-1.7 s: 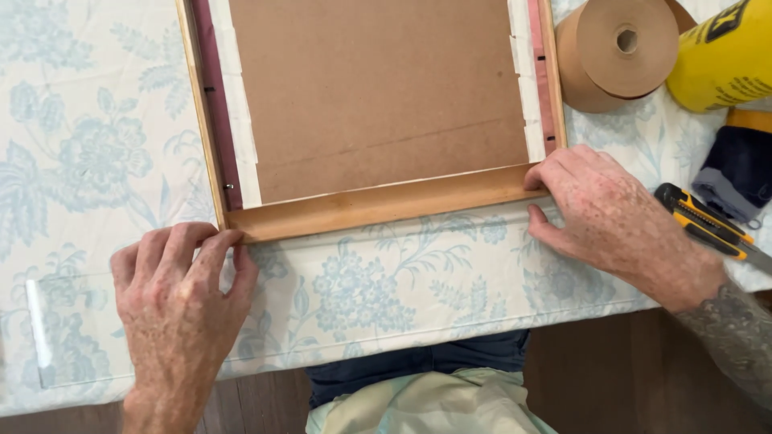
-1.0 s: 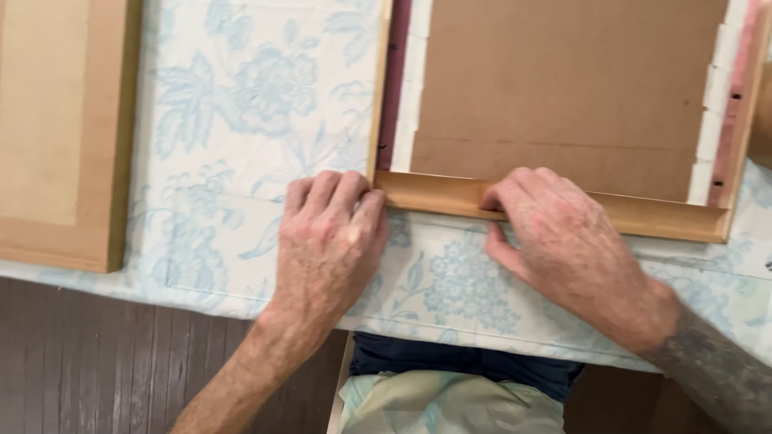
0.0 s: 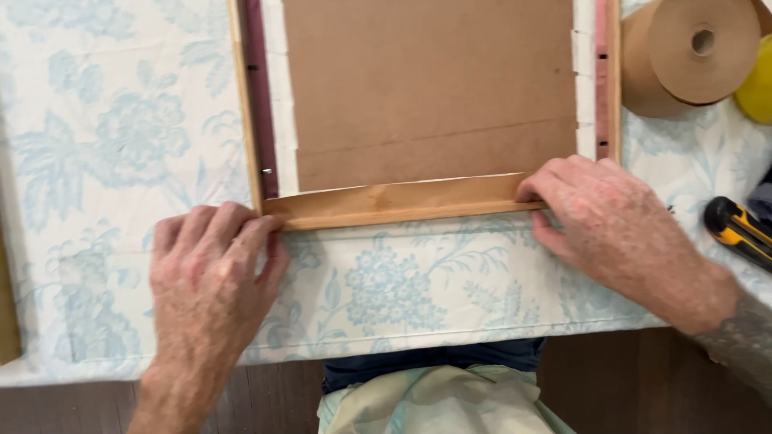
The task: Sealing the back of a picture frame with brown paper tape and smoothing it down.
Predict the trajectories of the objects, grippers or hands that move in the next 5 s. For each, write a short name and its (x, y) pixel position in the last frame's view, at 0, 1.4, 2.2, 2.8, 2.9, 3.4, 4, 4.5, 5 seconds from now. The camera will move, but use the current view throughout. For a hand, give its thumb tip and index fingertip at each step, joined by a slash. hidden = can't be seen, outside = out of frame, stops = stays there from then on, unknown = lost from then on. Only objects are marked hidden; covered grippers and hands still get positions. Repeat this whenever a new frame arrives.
wooden picture frame with brown backing and white-taped edges: (432, 70) (427, 72) (431, 54) (436, 78) (446, 73) (453, 69) (437, 50) (394, 79) (357, 79)
dark navy cloth: (765, 195) (765, 195) (765, 195) (765, 195) (765, 195) outside (600, 186) (430, 199) (407, 127)
left hand: (281, 234)/(275, 219) (292, 231)/(282, 227) (301, 226)/(288, 221) (294, 226)/(289, 224) (294, 223)/(295, 220) (327, 257)/(318, 225) (337, 262)/(296, 219) (285, 264)/(274, 237) (297, 261)/(268, 224)
right hand: (533, 217)/(525, 198) (572, 223)/(563, 202) (336, 224)/(327, 215) (577, 223)/(589, 214) (586, 223)/(596, 212) outside (611, 226)/(583, 213) (383, 265)/(347, 235) (363, 201)/(330, 202)

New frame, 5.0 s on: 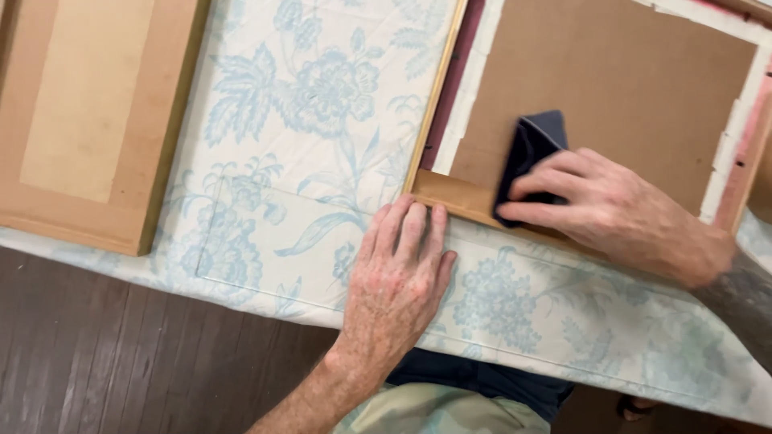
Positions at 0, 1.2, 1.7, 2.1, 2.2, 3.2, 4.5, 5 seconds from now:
wooden picture frame with brown backing and white-taped edges: (597, 115) (662, 121) (664, 120) (644, 119) (633, 116) (599, 125) (618, 121) (609, 115)
dark navy cloth: (531, 163) (673, 221) (699, 234) (724, 242) (690, 236) (471, 204) (685, 256) (640, 234)
left hand: (451, 250)/(441, 209) (443, 233)/(452, 218) (448, 236)/(454, 216) (465, 253)/(448, 214) (470, 256)/(446, 214) (404, 200)/(414, 176) (426, 152)/(447, 100) (423, 140)/(439, 89)
right hand: (535, 217)/(500, 208) (729, 292)/(695, 281) (738, 299)/(693, 281) (737, 286)/(697, 273) (685, 274)/(656, 260) (466, 223)/(446, 190) (670, 293)/(663, 279) (608, 264)/(596, 255)

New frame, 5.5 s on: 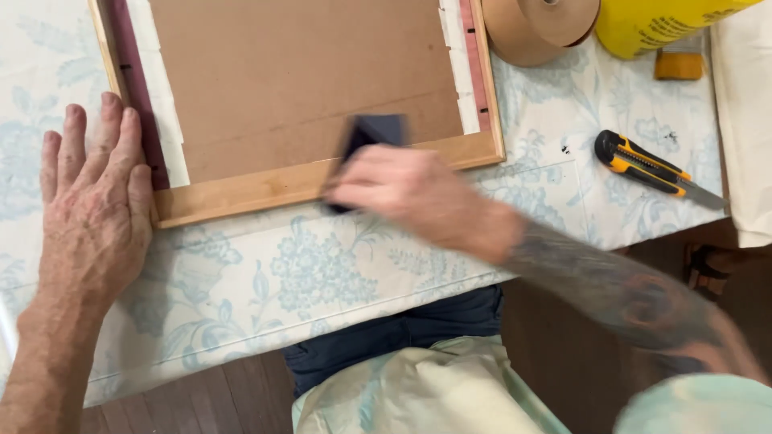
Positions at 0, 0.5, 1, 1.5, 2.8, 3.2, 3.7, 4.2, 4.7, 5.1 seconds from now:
wooden picture frame with brown backing and white-taped edges: (304, 63) (310, 44) (316, 53) (251, 2) (239, 38) (236, 32) (217, 13) (202, 5) (197, 8) (172, 5)
dark navy cloth: (368, 151) (651, 116) (672, 118) (672, 118) (672, 118) (637, 65) outside outside outside outside
left hand: (139, 171)/(128, 112) (138, 176)/(130, 116) (358, 273)/(358, 226) (246, 143)/(248, 134) (98, 12)/outside (157, 100)/(79, 12) (156, 113)/(17, 18) (170, 117)/(18, 17) (169, 116)/(13, 20) (173, 126)/(11, 19)
right hand: (354, 203)/(333, 197) (616, 140)/(613, 116) (473, 84)/(475, 6) outside (505, 138)/(504, 90) (622, 35)/(626, 13) outside outside outside outside

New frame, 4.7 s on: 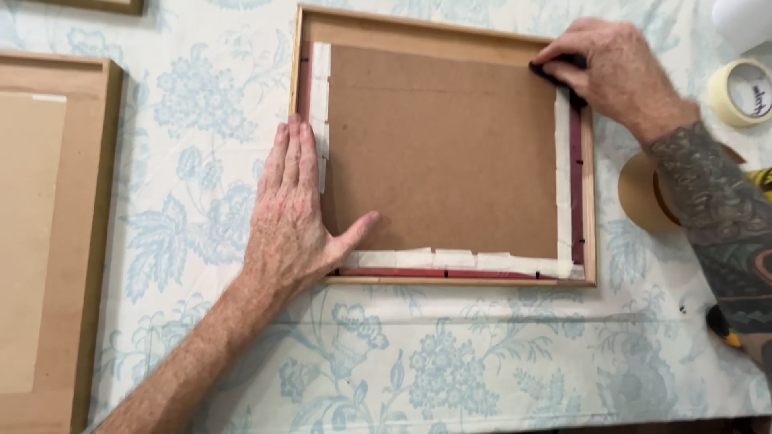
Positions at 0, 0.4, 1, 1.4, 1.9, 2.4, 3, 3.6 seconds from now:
wooden picture frame with brown backing and white-taped edges: (443, 147) (432, 146) (418, 144) (421, 148) (427, 152) (438, 155) (450, 152) (457, 159)
dark navy cloth: (560, 70) (356, 48) (315, 21) (315, 14) (411, 41) (344, 41) (572, 74) (555, 67)
right hand: (540, 62)/(536, 57) (349, 47)/(345, 49) (309, 22)/(305, 21) (304, 24)/(298, 20) (390, 44)/(386, 39) (339, 43)/(340, 42) (561, 73)/(559, 70) (537, 72)/(531, 67)

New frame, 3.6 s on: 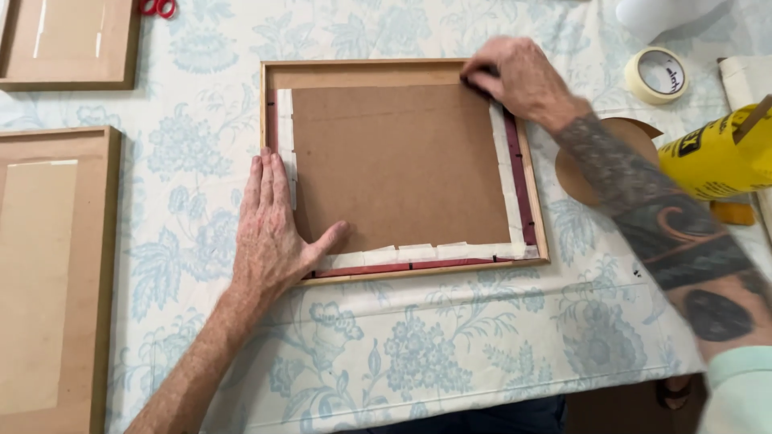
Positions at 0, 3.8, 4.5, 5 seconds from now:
wooden picture frame with brown backing and white-taped edges: (398, 164) (498, 183) (435, 166) (447, 170)
dark navy cloth: (480, 80) (706, 245) stops
left hand: (345, 225)/(276, 156) (559, 351)/(521, 314) (302, 226)/(283, 204) (309, 232)/(281, 210)
right hand: (466, 86)/(461, 82) outside (539, 239)/(568, 187) (544, 239)/(571, 190)

